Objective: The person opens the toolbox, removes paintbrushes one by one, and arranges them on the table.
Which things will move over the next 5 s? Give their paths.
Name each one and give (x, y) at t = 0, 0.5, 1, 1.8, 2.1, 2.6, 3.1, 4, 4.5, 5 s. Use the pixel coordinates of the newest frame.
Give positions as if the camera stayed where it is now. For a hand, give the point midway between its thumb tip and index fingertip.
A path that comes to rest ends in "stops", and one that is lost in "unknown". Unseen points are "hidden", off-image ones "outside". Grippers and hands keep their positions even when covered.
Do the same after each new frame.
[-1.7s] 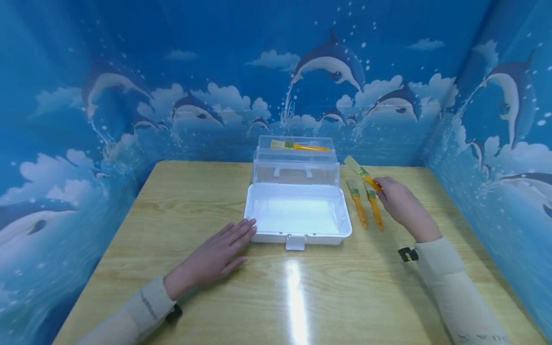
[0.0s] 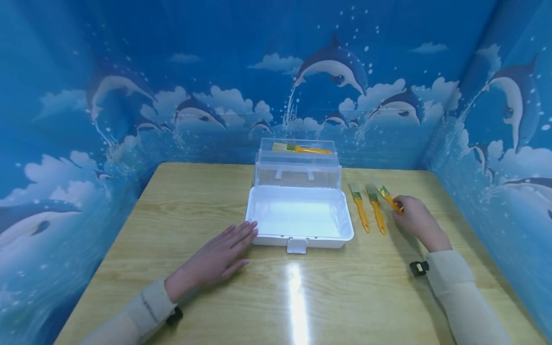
right hand: (392, 207) (395, 207) (397, 212) (396, 216) (397, 216) (398, 213) (394, 212) (374, 196) (352, 175) (332, 167)

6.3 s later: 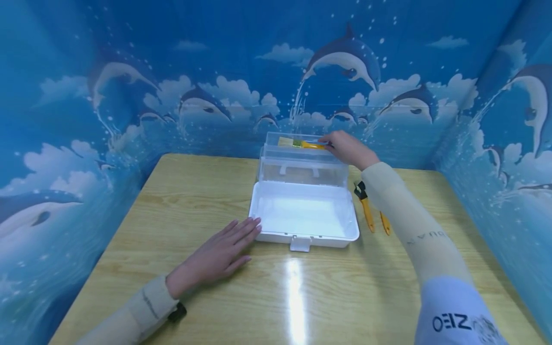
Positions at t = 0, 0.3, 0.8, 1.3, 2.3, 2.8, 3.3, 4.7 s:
wide orange-handled paintbrush: (308, 145) (307, 144) (307, 144) (308, 144) (309, 142) (312, 138) (317, 138) (341, 147)
right hand: (319, 146) (315, 146) (313, 147) (314, 146) (313, 143) (317, 141) (322, 142) (347, 152)

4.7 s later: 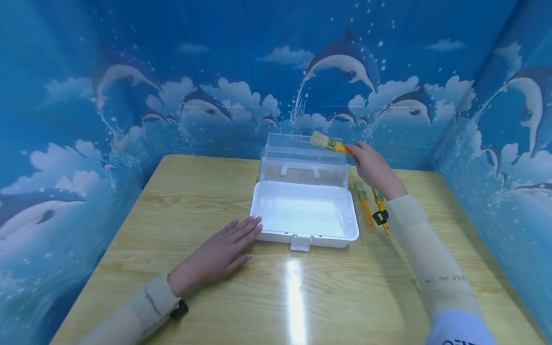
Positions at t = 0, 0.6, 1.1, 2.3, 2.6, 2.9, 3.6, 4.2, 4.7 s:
wide orange-handled paintbrush: (341, 148) (348, 155) (356, 159) (374, 171) (381, 172) (386, 176) (401, 183) (411, 189) (415, 195)
right hand: (347, 152) (355, 159) (363, 163) (381, 176) (387, 177) (392, 182) (407, 190) (417, 196) (420, 202)

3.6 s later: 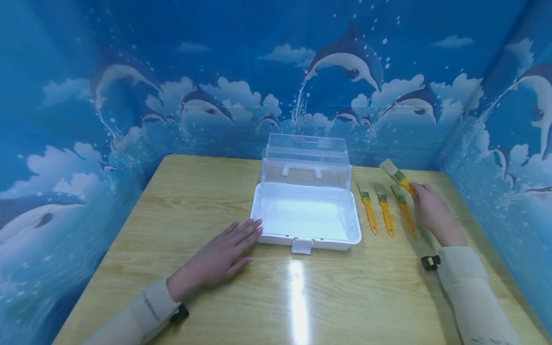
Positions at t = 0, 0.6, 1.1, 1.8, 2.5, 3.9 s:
wide orange-handled paintbrush: (405, 184) (415, 190) (420, 196) (422, 201) (424, 205) (422, 208)
right hand: (411, 191) (421, 197) (424, 203) (426, 209) (430, 213) (426, 219)

